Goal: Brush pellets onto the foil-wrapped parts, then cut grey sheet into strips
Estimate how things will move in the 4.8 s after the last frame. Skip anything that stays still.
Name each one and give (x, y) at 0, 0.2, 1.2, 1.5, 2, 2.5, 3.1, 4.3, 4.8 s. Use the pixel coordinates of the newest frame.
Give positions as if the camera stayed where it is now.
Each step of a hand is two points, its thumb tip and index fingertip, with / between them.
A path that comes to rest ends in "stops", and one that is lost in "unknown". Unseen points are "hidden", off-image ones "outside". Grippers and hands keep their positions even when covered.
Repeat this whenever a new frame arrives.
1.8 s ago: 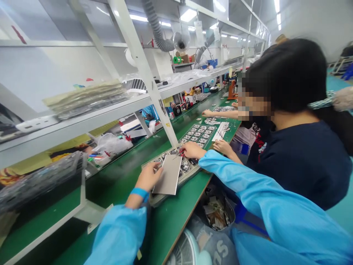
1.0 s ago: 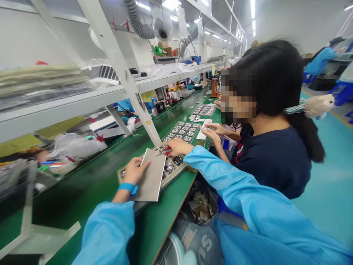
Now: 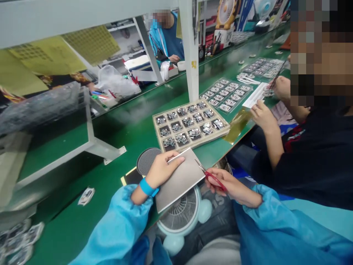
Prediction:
grey sheet with white border: (178, 178) (179, 178) (184, 183) (185, 185) (184, 184) (175, 177) (170, 164) (172, 154) (172, 154)
red-handled scissors: (210, 177) (210, 176) (212, 177) (214, 179) (214, 182) (205, 171) (199, 148) (189, 132) (187, 130)
left hand: (184, 158)/(182, 160) (183, 157)/(180, 160) (186, 161)/(183, 165) (190, 165)/(184, 168) (190, 165)/(187, 167) (179, 158)/(177, 160) (176, 140)/(175, 142) (173, 132)/(173, 137) (174, 133)/(173, 137)
right hand: (207, 178)/(205, 180) (208, 174)/(206, 181) (208, 181)/(206, 178) (208, 180)/(207, 185) (205, 184)/(211, 189) (195, 178)/(204, 179) (187, 153)/(199, 157) (176, 133)/(184, 141) (175, 132)/(190, 139)

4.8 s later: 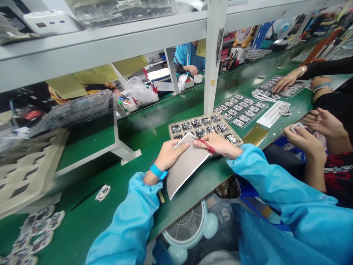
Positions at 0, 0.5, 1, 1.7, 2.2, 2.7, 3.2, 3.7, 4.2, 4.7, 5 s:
grey sheet with white border: (185, 163) (181, 156) (184, 158) (186, 160) (189, 162) (189, 164) (190, 166) (189, 164) (183, 160) stops
red-handled scissors: (203, 143) (219, 164) (218, 164) (218, 164) (217, 162) (217, 161) (212, 157) (205, 149) (210, 142) (219, 169) (219, 168)
left hand: (190, 144)/(188, 147) (181, 139)/(179, 140) (186, 143)/(183, 143) (189, 145)/(186, 146) (191, 147)/(188, 149) (194, 148)/(190, 150) (195, 149)/(192, 151) (193, 146)/(191, 147) (186, 141)/(185, 142) (188, 144)/(185, 145) (188, 144)/(185, 145)
right hand: (192, 144)/(204, 151) (208, 170)/(213, 169) (207, 171)/(214, 172) (206, 172)/(216, 171) (205, 169)/(216, 170) (205, 167)/(214, 168) (201, 163)/(212, 166) (194, 153)/(203, 158) (200, 148)/(210, 152) (207, 178)/(216, 178) (207, 176)/(220, 177)

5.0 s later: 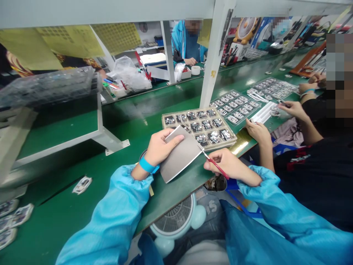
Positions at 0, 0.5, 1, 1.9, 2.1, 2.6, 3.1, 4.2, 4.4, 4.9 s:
grey sheet with white border: (179, 152) (181, 155) (183, 158) (184, 163) (184, 164) (183, 159) (181, 152) (182, 154) (182, 153) (185, 157)
red-handled scissors: (213, 162) (212, 162) (211, 159) (206, 153) (204, 151) (200, 140) (218, 151) (220, 165) (219, 163) (218, 162)
left hand: (183, 136)/(180, 137) (186, 139)/(183, 140) (189, 140)/(186, 143) (194, 144)/(190, 147) (194, 144)/(192, 147) (190, 138)/(187, 142) (184, 139)/(182, 140) (186, 140)/(184, 140) (186, 140)/(183, 140) (189, 143)/(186, 145)
right hand: (201, 169)/(213, 171) (200, 168)/(212, 169) (199, 166)/(210, 167) (194, 160)/(206, 161) (193, 158)/(207, 160) (189, 146)/(201, 149) (205, 154)/(209, 158) (208, 171)/(215, 173) (207, 169)/(218, 173) (206, 168)/(218, 172)

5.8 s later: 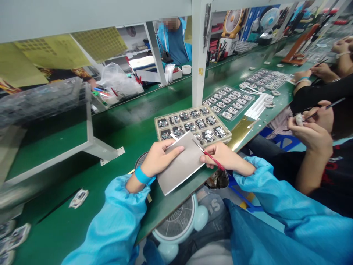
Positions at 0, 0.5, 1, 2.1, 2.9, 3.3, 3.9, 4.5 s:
grey sheet with white border: (179, 162) (180, 162) (178, 158) (176, 154) (176, 154) (180, 159) (182, 163) (185, 167)
red-handled scissors: (209, 156) (204, 150) (197, 141) (212, 161) (212, 160) (211, 160) (212, 159) (209, 155)
left hand: (183, 148)/(182, 147) (183, 148)/(182, 149) (180, 143)/(179, 145) (176, 141)/(174, 143) (176, 142)/(174, 144) (180, 144)/(178, 146) (185, 147)/(182, 150) (189, 150)/(186, 153)
right hand: (196, 162)/(204, 164) (192, 156)/(202, 160) (185, 145)/(195, 150) (201, 169)/(209, 170) (200, 169)/(214, 170) (200, 168)/(212, 169) (199, 166)/(208, 168) (197, 161)/(204, 166)

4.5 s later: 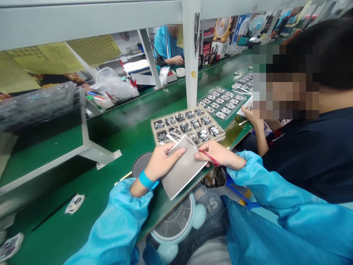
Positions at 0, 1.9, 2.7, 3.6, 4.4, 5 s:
grey sheet with white border: (181, 166) (174, 155) (175, 156) (181, 163) (180, 162) (180, 152)
red-handled scissors: (204, 153) (208, 162) (208, 161) (207, 158) (199, 148) (195, 133)
left hand: (185, 149)/(182, 152) (174, 142)/(172, 144) (174, 143)/(173, 144) (183, 147)/(181, 149) (182, 144)/(181, 148) (182, 133)/(181, 139)
right hand: (192, 159)/(200, 164) (196, 169)/(205, 171) (196, 168)/(211, 170) (195, 166)/(205, 167) (187, 156)/(199, 156) (183, 136)/(198, 143)

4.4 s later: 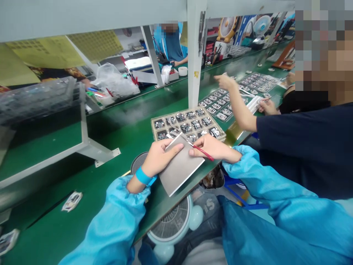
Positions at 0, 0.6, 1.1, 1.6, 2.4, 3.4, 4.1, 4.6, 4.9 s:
grey sheet with white border: (179, 163) (180, 153) (173, 155) (138, 150) (170, 156) (171, 156) (176, 158) stops
red-handled scissors: (199, 149) (196, 134) (194, 135) (214, 164) (207, 166) (203, 159) (201, 153) (199, 149) (196, 147)
left hand: (183, 145)/(181, 149) (183, 134)/(182, 140) (174, 138)/(174, 137) (139, 139)/(137, 142) (169, 147)/(167, 146) (170, 146)/(167, 146) (176, 147)/(173, 150) (179, 147)/(176, 151) (179, 147)/(175, 151)
right hand: (187, 157)/(199, 158) (184, 137)/(199, 144) (184, 142)/(188, 142) (201, 171)/(205, 169) (195, 172)/(203, 174) (190, 166)/(200, 167) (189, 159)/(202, 163) (185, 155)/(196, 159) (182, 150)/(195, 156)

